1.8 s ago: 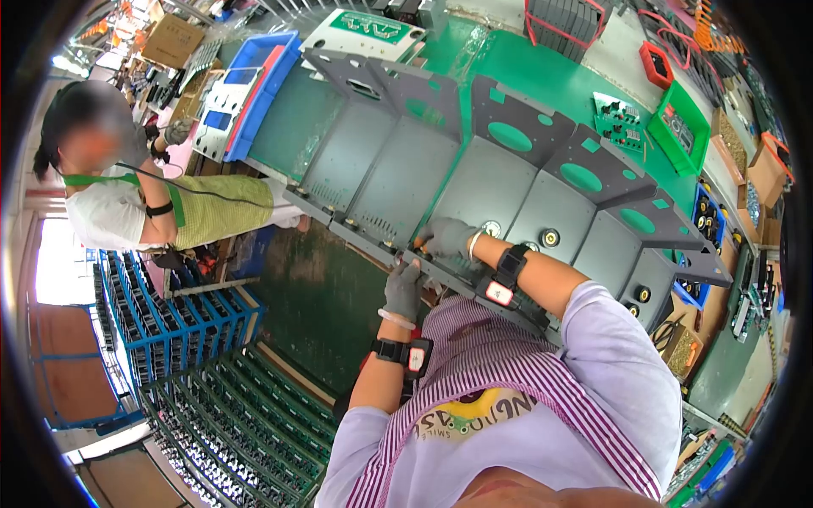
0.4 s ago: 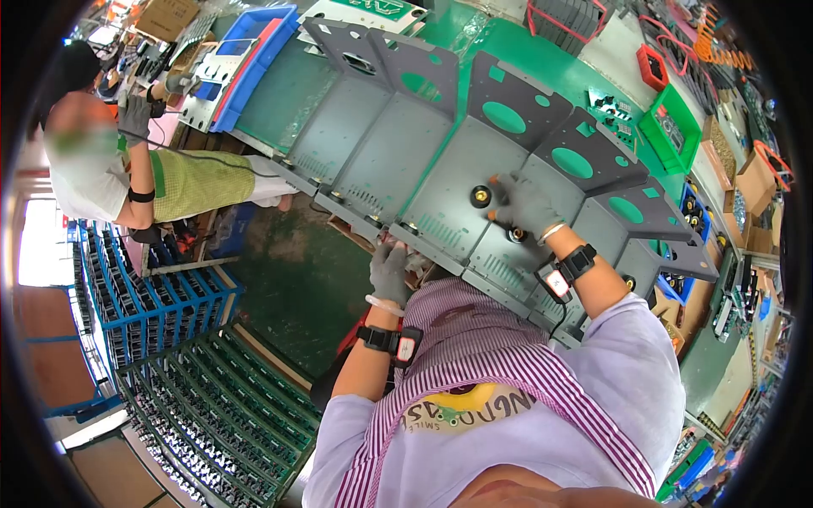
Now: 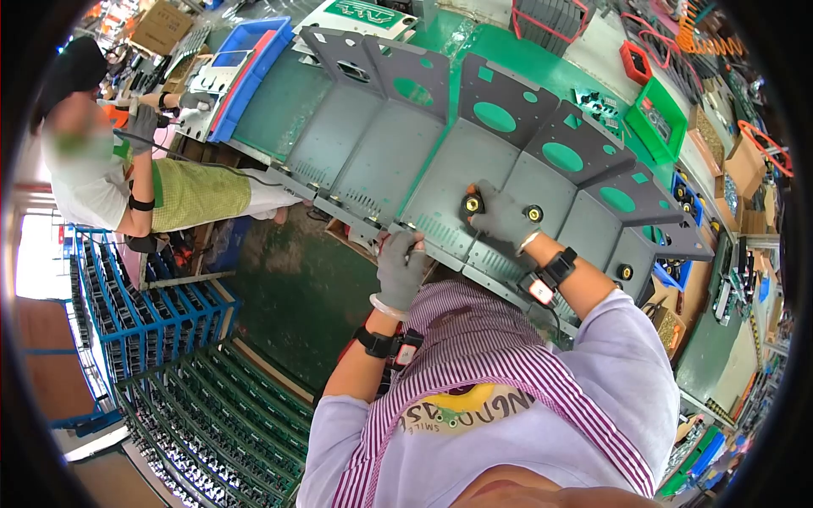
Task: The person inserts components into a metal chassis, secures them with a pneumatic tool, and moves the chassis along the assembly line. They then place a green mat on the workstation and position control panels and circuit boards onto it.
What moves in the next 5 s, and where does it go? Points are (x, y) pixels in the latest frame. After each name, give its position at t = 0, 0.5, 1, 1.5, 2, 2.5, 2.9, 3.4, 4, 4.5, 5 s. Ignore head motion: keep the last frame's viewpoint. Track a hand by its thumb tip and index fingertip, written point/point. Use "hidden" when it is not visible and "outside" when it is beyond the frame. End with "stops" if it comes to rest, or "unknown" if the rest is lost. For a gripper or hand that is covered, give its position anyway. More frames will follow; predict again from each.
black and brass socket connector: (471, 203) (478, 279) (476, 280) (495, 256) (442, 274) (457, 247) stops
left hand: (420, 245)/(420, 236) (471, 287)/(465, 270) (441, 263)/(464, 249) (471, 255)/(479, 242) (428, 276)/(434, 275) (450, 263)/(451, 261) (444, 258)/(451, 259) (444, 259)/(449, 261) stops
right hand: (474, 219)/(473, 196) (472, 253)/(470, 258) (491, 253)/(494, 230) (493, 265)/(486, 245) (465, 234)/(458, 228) (460, 246)/(449, 238) (464, 250)/(452, 244) (467, 246)/(451, 242) (467, 249)/(452, 243) (466, 248)/(453, 242) (454, 232)/(468, 240)

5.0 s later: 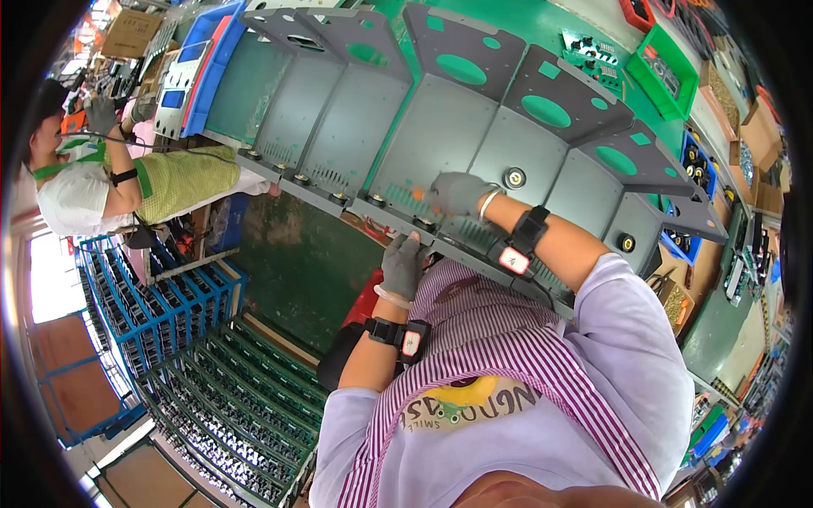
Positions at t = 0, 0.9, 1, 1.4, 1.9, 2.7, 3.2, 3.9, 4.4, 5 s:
black and brass socket connector: (490, 205) (486, 237) (487, 241) (479, 258) (469, 280) (463, 269) (451, 237) stops
left hand: (413, 233)/(421, 241) (482, 266)/(485, 246) (487, 275)/(488, 255) (462, 286)/(487, 271) (470, 288)/(473, 265) (448, 277)/(467, 264) (456, 260)/(452, 253) (443, 250)/(453, 250) stops
right hand: (420, 205)/(439, 212) (502, 264)/(493, 227) (500, 280)/(494, 243) (478, 304)/(488, 285) (498, 308)/(497, 280) (490, 270)/(475, 249) (466, 236)/(458, 225) (460, 239)/(453, 229) (456, 236)/(450, 224) (465, 236)/(450, 226)

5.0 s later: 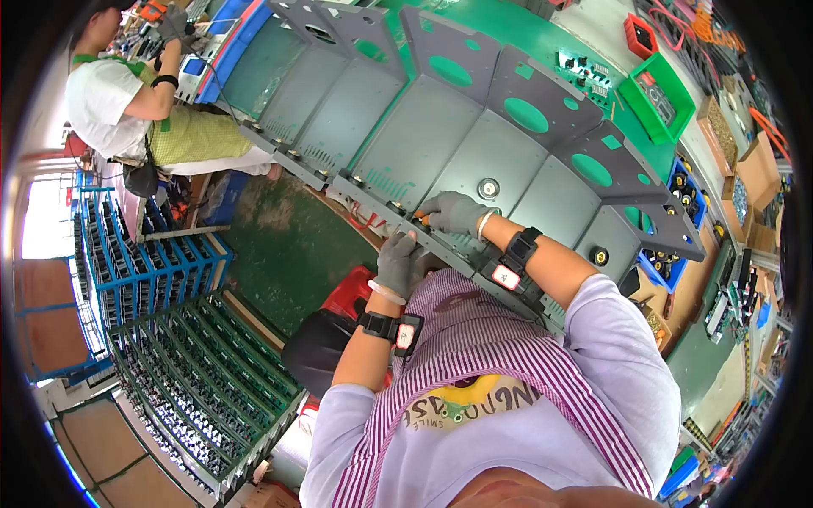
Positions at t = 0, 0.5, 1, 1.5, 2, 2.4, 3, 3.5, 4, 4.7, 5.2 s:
black and brass socket connector: (488, 188) (488, 188) (488, 188) (445, 233) (429, 285) (441, 273) (445, 270) (464, 244) stops
left hand: (409, 231)/(420, 234) (413, 236)/(417, 242) (414, 238)/(415, 235) (445, 251)/(441, 241) (406, 286)/(435, 274) (421, 285)/(441, 269) (437, 282)/(450, 272) (467, 274)/(466, 261) (457, 258)/(459, 250) (461, 258)/(469, 258) (461, 257)/(467, 255)
right hand: (433, 223)/(421, 213) (430, 209)/(439, 217) (487, 196)/(490, 168) (445, 254)/(450, 226) (431, 292)/(433, 273) (450, 293)/(449, 272) (493, 247)/(486, 236) (482, 242)/(473, 232) (471, 254)/(466, 242) stops

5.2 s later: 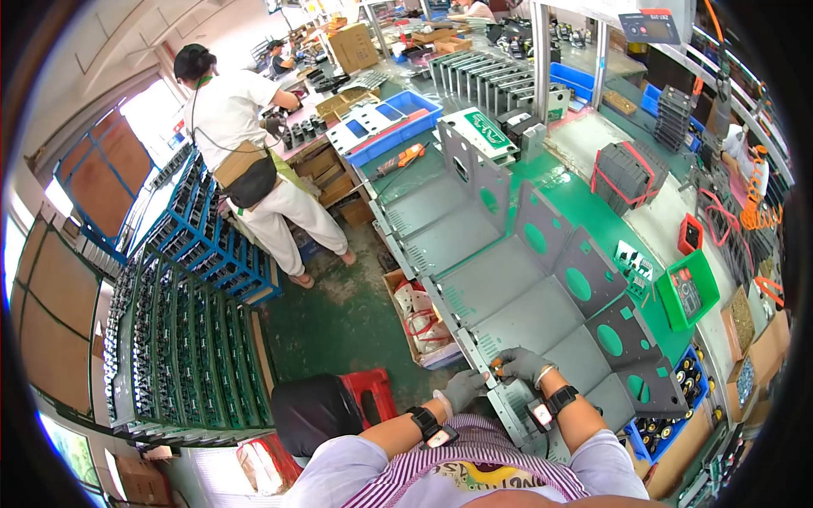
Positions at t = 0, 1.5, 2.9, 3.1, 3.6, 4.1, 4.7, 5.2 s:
black and brass socket connector: hidden hidden (505, 408) (500, 424) (498, 453) (527, 443) (486, 421) (502, 388)
left hand: (487, 372)/(491, 376) (486, 374)/(491, 374) (498, 413)/(500, 408) (493, 424)/(507, 419) (504, 437)/(523, 436) (521, 431)/(534, 431) (475, 411)/(484, 413) (490, 398)/(490, 392)
right hand: (500, 374)/(494, 368) (492, 363)/(504, 371) (504, 422)/(514, 403) (504, 423)/(516, 412) (498, 452)/(509, 439) (529, 442)/(531, 423) (539, 408)/(535, 398) (511, 399)/(505, 389)

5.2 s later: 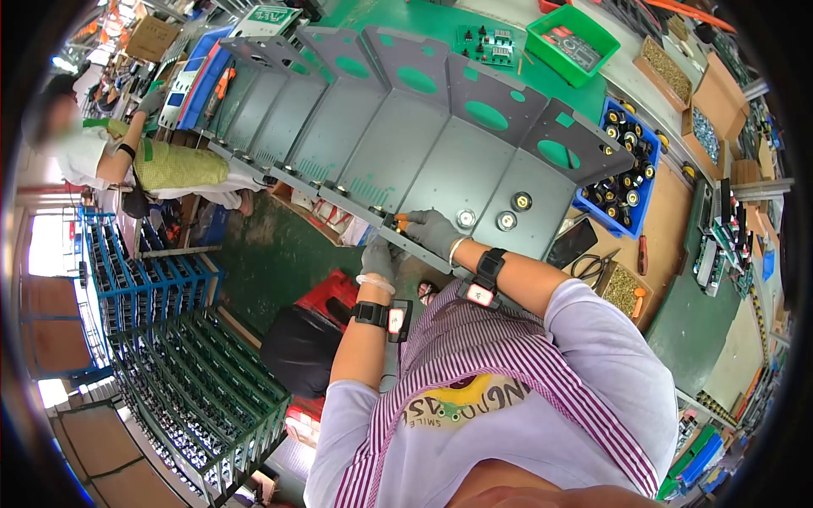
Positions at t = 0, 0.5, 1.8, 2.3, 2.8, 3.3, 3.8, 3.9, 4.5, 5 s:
black and brass socket connector: (466, 218) (466, 218) hidden hidden hidden hidden (459, 211) (446, 232) (410, 249) (416, 251)
left hand: (396, 239)/(396, 233) (389, 234)/(394, 232) (387, 236)/(397, 230) (389, 236)/(397, 232) (385, 235)/(396, 232) (388, 234)/(398, 234) (412, 252)/(408, 241) (433, 258)/(429, 242) (398, 241)/(417, 232) (397, 251)/(417, 244)
right hand: (407, 228)/(399, 222) (394, 230)/(400, 225) (401, 230)/(395, 225) (397, 221)/(410, 233) (400, 214)/(409, 221) (448, 205)/(449, 198) (462, 229)/(458, 207) (455, 243)/(447, 221) (418, 239)/(417, 221) (422, 253)/(416, 233)

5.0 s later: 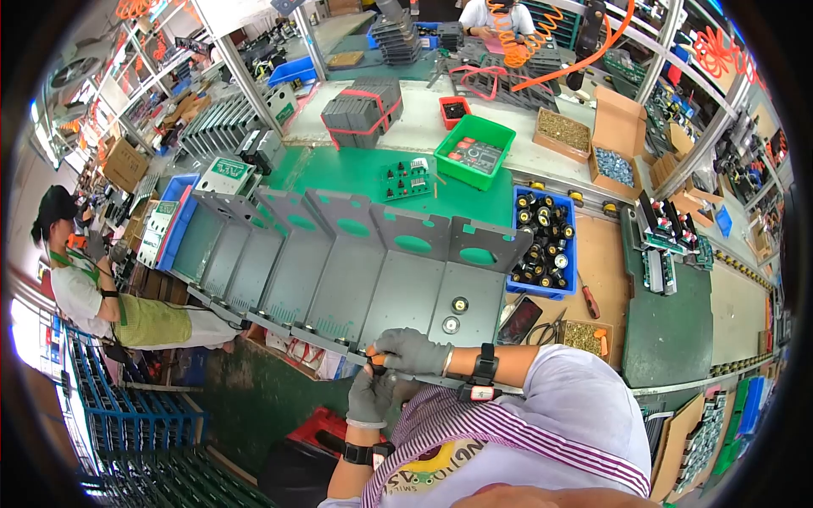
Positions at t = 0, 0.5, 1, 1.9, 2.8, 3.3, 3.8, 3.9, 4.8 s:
black and brass socket connector: (377, 364) (375, 381) (402, 361) stops
left hand: (362, 366)/(377, 359) (367, 385)/(378, 380) (413, 381)/(407, 375) (398, 370)/(405, 367) stops
right hand: (380, 363)/(373, 350) (397, 342)/(391, 335) (402, 355)/(396, 352) (410, 364)/(402, 360) (407, 362)/(404, 359) (404, 361)/(404, 361) (401, 360)/(401, 358) (400, 359)/(401, 357) (408, 361)/(403, 361)

